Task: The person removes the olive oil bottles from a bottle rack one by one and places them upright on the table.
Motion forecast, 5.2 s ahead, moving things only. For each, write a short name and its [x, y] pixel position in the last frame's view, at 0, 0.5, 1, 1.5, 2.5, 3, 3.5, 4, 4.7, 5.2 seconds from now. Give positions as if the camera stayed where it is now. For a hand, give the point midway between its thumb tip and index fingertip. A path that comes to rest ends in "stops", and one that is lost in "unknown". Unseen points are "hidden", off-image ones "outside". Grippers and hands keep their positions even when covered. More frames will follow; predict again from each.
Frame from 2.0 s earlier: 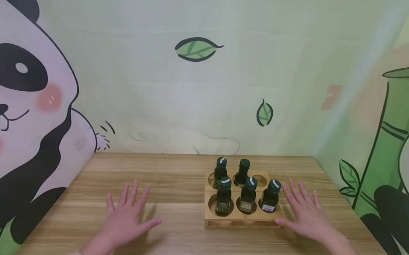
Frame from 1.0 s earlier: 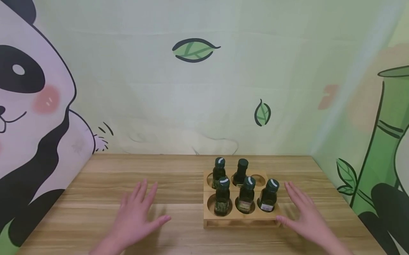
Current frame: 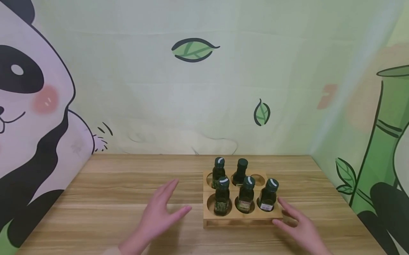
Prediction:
dark olive oil bottle with green label: [222, 197] [222, 197] [222, 197] [222, 197] [222, 197] [222, 196] [222, 196] [221, 192] [203, 179] [185, 175]
left hand: [184, 186] [195, 183] [204, 180] [213, 181] [223, 177] [222, 177] [223, 178] [219, 173] [201, 160] [186, 157]

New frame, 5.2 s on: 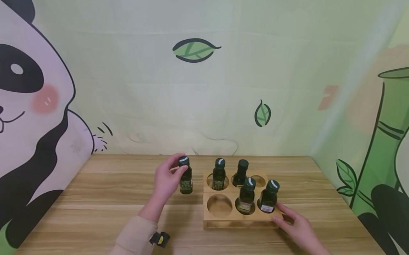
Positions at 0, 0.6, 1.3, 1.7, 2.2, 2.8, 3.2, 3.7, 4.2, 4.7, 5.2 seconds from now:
dark olive oil bottle with green label: [185, 176] [181, 173] stops
left hand: [186, 158] [182, 156] [179, 155] [179, 155] [177, 154] [181, 156] [190, 163] [207, 173] [224, 180] [235, 180] [243, 179]

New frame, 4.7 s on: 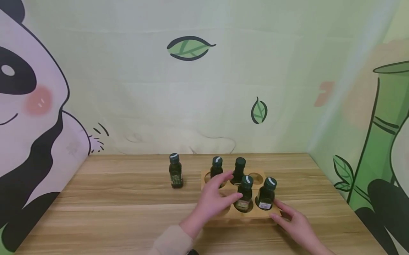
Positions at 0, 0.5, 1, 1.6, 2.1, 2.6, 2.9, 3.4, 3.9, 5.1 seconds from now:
dark olive oil bottle with tan label: [245, 194] [245, 194] [245, 194] [245, 194] [244, 194] [241, 188] [237, 185] [219, 182] [199, 180] [163, 181]
left hand: [233, 178] [240, 177] [244, 176] [245, 177] [243, 177] [239, 170] [234, 166] [216, 163] [196, 161] [163, 163]

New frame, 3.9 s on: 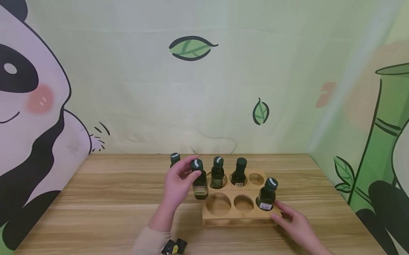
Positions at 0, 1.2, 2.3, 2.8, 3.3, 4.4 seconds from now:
dark olive oil bottle with tan label: [199, 180] [164, 181] [158, 173] stops
left hand: [198, 161] [164, 162] [160, 156] [160, 155] [160, 155] [144, 161]

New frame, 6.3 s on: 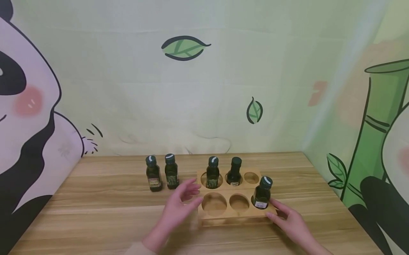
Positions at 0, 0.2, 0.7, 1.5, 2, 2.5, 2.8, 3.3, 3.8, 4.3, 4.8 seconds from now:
dark olive oil bottle with white label: [263, 193] [263, 193] [263, 193] [263, 193] [263, 193] [263, 193] [264, 193] [262, 191] [258, 185] [245, 185] [229, 184]
left hand: [199, 184] [207, 183] [227, 183] [251, 177] [261, 176] [262, 177] [262, 177] [260, 175] [254, 168] [242, 167] [227, 166]

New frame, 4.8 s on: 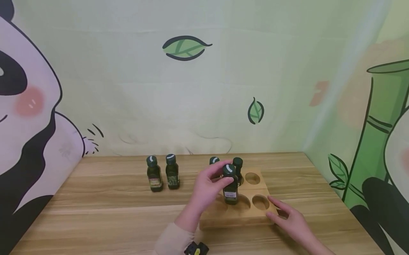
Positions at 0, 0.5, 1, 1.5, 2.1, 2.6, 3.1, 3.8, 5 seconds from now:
dark olive oil bottle with white label: [230, 185] [211, 181] [190, 181] [172, 182] [154, 184] [140, 183] [135, 178] stops
left hand: [228, 166] [209, 163] [189, 162] [172, 164] [155, 165] [142, 164] [137, 160] stops

